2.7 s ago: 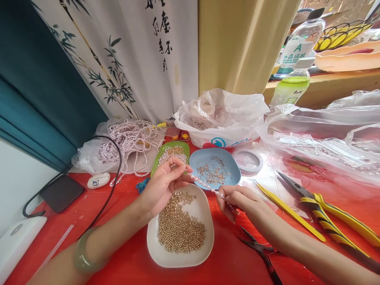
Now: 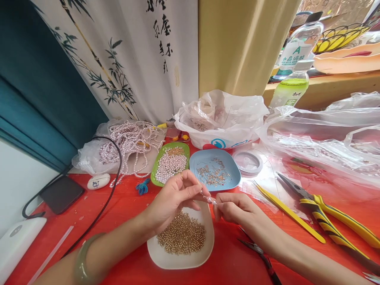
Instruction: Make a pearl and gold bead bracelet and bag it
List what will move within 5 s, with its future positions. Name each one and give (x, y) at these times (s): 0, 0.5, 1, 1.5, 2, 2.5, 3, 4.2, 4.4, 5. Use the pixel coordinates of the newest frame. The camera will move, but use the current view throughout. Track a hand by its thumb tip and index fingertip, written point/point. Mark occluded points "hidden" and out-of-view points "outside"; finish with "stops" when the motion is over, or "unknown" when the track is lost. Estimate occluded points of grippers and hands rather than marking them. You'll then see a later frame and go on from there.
pearl and gold bead strand: (213, 202) (210, 200) (210, 200) (212, 202) (216, 200) (222, 220) (222, 224) (227, 224) (226, 226) (226, 228)
left hand: (204, 185)/(199, 188) (205, 186)/(200, 190) (205, 187)/(201, 192) (206, 191)/(206, 195) (204, 189)/(203, 191) (216, 204)/(214, 206) (214, 203)/(216, 208) (200, 186)/(198, 184) (205, 192)/(202, 190) (206, 197)/(205, 194)
right hand: (220, 207)/(226, 220) (215, 202)/(216, 222) (217, 205)/(215, 223) (217, 206)/(214, 229) (216, 191)/(220, 218) (210, 196)/(209, 205) (210, 199)/(210, 207) (212, 196)/(219, 207) (212, 201)/(219, 211) (214, 205)/(218, 213)

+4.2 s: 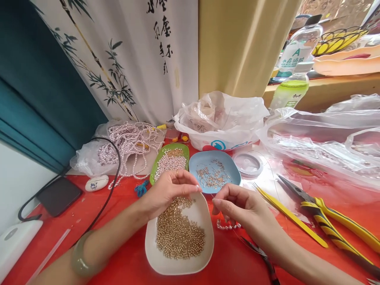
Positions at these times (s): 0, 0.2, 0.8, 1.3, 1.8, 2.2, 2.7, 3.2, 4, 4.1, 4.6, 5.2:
pearl and gold bead strand: (227, 227) (227, 230) (226, 232) (226, 231) (223, 232) (221, 229) (221, 226) (223, 225) (221, 225) (222, 226) (223, 236) (223, 236)
left hand: (200, 188)/(198, 186) (204, 194)/(202, 192) (205, 199)/(204, 196) (205, 200)/(203, 196) (207, 201)/(208, 200) (204, 198)/(208, 199) (198, 204)/(200, 207) (189, 216)/(195, 222) (195, 209)/(197, 209) (194, 207)/(197, 207) (199, 197)/(200, 197) (201, 198)/(201, 197)
right hand: (212, 199)/(219, 210) (212, 204)/(219, 214) (214, 208)/(218, 216) (215, 209)/(218, 215) (207, 208)/(209, 212) (206, 206)/(203, 211) (207, 202)/(209, 212) (208, 199)/(212, 209) (208, 202)/(211, 213) (208, 203)/(211, 213) (212, 214)/(213, 221) (212, 215)/(214, 223)

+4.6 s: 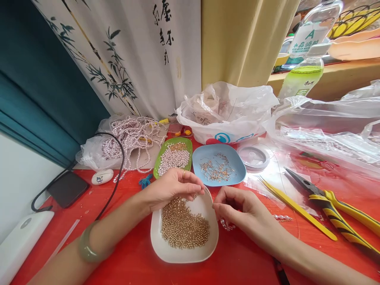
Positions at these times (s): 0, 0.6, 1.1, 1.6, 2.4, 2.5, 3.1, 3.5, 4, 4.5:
pearl and gold bead strand: (229, 228) (229, 228) (228, 228) (228, 228) (228, 217) (228, 217) (228, 219) (227, 219) stops
left hand: (203, 189)/(204, 190) (205, 191)/(205, 190) (205, 189)/(205, 189) (207, 192)/(206, 188) (200, 206)/(205, 213) (199, 206)/(204, 213) (201, 210)/(203, 216) (204, 192)/(202, 193) (205, 186)/(202, 182) (205, 183)/(203, 184)
right hand: (216, 206)/(218, 213) (217, 208)/(219, 215) (219, 210)/(219, 215) (214, 205)/(218, 214) (213, 195)/(213, 205) (212, 196)/(213, 205) (211, 195)/(213, 205) (211, 196)/(212, 208) (210, 199)/(213, 210) (210, 200)/(214, 211)

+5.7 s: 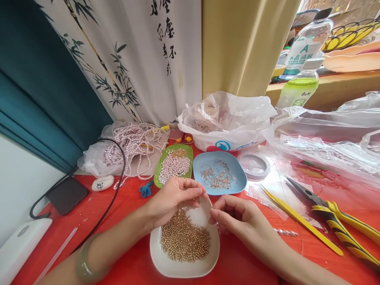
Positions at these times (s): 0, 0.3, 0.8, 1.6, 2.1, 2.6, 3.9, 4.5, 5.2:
pearl and gold bead strand: (286, 232) (285, 232) (284, 232) (226, 227) (227, 226) (227, 227) (226, 227) (230, 224) (230, 226)
left hand: (205, 190)/(206, 194) (206, 192)/(206, 195) (206, 192)/(207, 195) (178, 155)/(182, 155) (180, 150)/(181, 151) (182, 151)/(183, 151) (183, 148)/(183, 148) (207, 172)/(206, 175) (207, 173)/(205, 177)
right hand: (211, 210)/(213, 223) (210, 209)/(213, 221) (210, 210)/(213, 222) (210, 203)/(211, 214) (211, 203)/(212, 214) (211, 203)/(212, 214) (211, 205)/(211, 216) (214, 198)/(217, 211) (213, 199)/(216, 212)

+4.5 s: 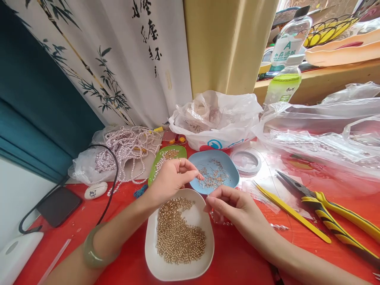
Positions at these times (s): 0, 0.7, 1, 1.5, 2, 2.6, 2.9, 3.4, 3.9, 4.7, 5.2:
pearl and gold bead strand: (222, 222) (222, 224) (222, 224) (222, 223) (227, 212) (228, 225) (213, 232) (212, 231) stops
left hand: (199, 172)/(198, 175) (198, 173)/(197, 177) (197, 173)/(196, 176) (200, 175)/(198, 178) (221, 202)/(219, 195) (219, 198)/(220, 199) (216, 200)/(223, 197) (216, 200)/(221, 200) stops
right hand: (206, 197)/(209, 210) (205, 198)/(208, 211) (206, 198)/(209, 210) (207, 195)/(209, 207) (217, 188)/(216, 195) (219, 183)/(218, 190) (227, 177)/(226, 181) (235, 188)/(223, 194) (238, 196)/(224, 198) (237, 200)/(220, 201) (233, 201)/(224, 202)

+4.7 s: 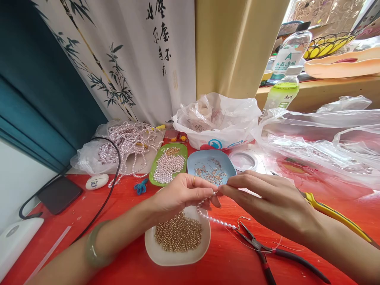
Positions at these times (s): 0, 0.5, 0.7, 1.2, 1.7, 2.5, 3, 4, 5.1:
left hand: (216, 192)/(221, 195) (216, 190)/(221, 195) (216, 192)/(222, 195) (214, 187)/(211, 185) (215, 190)/(207, 186) (219, 198)/(215, 196) (219, 198)/(218, 195) (215, 196)/(213, 193) (218, 199)/(214, 198)
right hand: (235, 193)/(219, 193) (232, 194)/(223, 195) (232, 194)/(221, 194) (227, 183)/(219, 187) (222, 193)/(218, 197) (221, 207)/(225, 208) (219, 205)/(224, 208) (219, 204)/(225, 208) (217, 206)/(222, 208)

